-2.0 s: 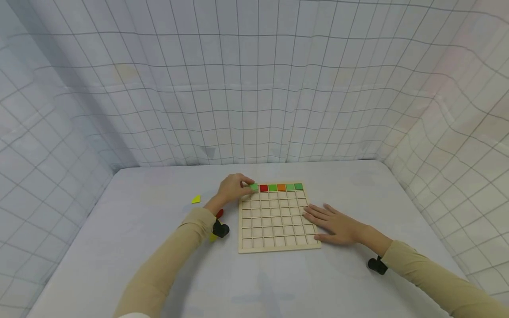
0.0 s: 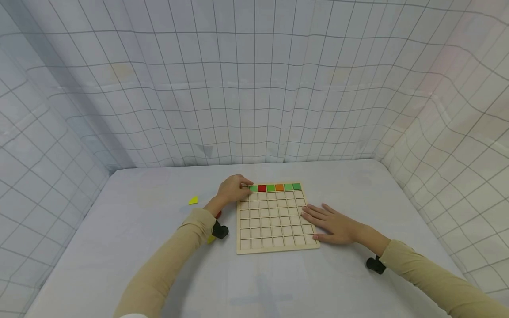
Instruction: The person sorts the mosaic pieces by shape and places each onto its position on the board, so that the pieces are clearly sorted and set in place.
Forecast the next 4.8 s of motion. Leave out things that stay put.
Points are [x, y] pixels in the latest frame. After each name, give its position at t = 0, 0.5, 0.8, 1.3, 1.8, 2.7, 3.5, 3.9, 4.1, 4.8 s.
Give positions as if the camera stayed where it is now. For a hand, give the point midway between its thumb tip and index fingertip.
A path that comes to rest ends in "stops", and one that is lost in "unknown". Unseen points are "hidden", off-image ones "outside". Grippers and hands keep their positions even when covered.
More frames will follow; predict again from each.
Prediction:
left hand: [244, 188] [233, 184] [228, 185] [214, 186] [199, 190] [186, 207] [186, 220] [185, 219] stops

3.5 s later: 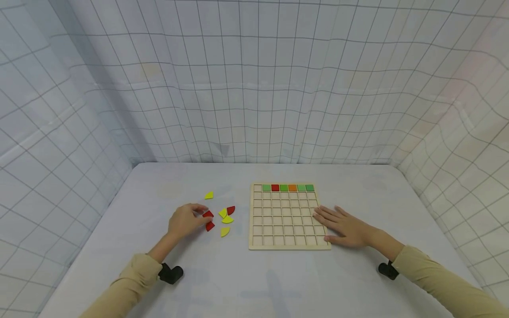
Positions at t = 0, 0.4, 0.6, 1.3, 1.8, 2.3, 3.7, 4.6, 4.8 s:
red square tile: [208, 215] [207, 213] [206, 212] [206, 212] [206, 211] [211, 203] [244, 189] [255, 187] [257, 187]
left hand: [202, 214] [201, 213] [200, 212] [197, 214] [198, 212] [202, 205] [236, 190] [246, 187] [248, 186]

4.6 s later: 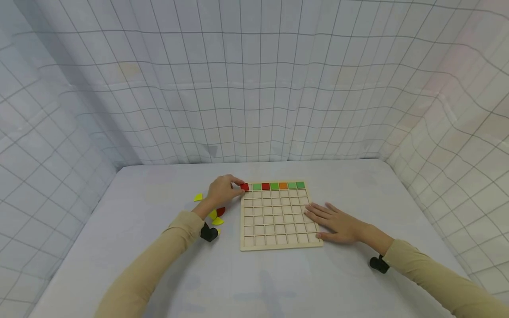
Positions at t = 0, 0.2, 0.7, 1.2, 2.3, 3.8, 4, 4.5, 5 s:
left hand: [236, 187] [238, 187] [240, 187] [240, 186] [238, 185] [202, 188] [198, 190] [190, 195] [189, 197]

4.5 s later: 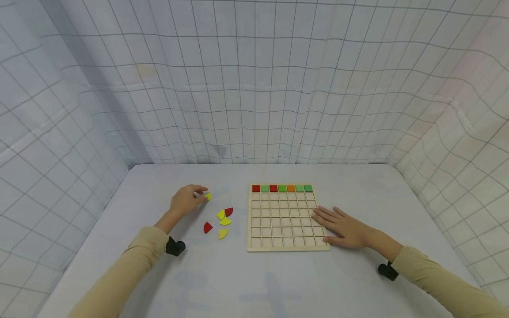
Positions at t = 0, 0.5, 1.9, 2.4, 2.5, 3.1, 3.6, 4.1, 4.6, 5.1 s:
yellow quarter-circle tile: [208, 197] [207, 197] [213, 197] [216, 197] [216, 197] [218, 198] [223, 196] [230, 196] [239, 196] [248, 196]
left hand: [199, 194] [198, 196] [205, 197] [209, 198] [209, 198] [211, 199] [217, 198] [225, 197] [233, 197] [242, 197]

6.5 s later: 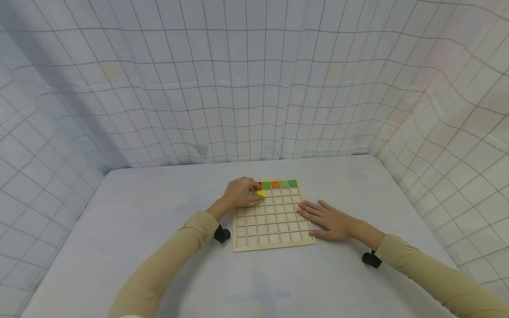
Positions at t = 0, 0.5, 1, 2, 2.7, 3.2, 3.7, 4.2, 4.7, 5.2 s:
yellow quarter-circle tile: [262, 193] [268, 194] [277, 192] [289, 190] [293, 189] stops
left hand: [255, 194] [262, 194] [269, 194] [282, 191] [286, 190] stops

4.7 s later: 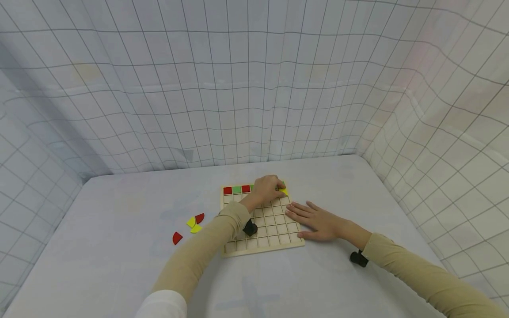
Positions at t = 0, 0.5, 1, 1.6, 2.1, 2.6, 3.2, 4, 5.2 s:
left hand: [277, 192] [277, 192] [276, 191] [264, 187] [251, 187] [235, 188] [217, 191] [195, 196] [193, 218]

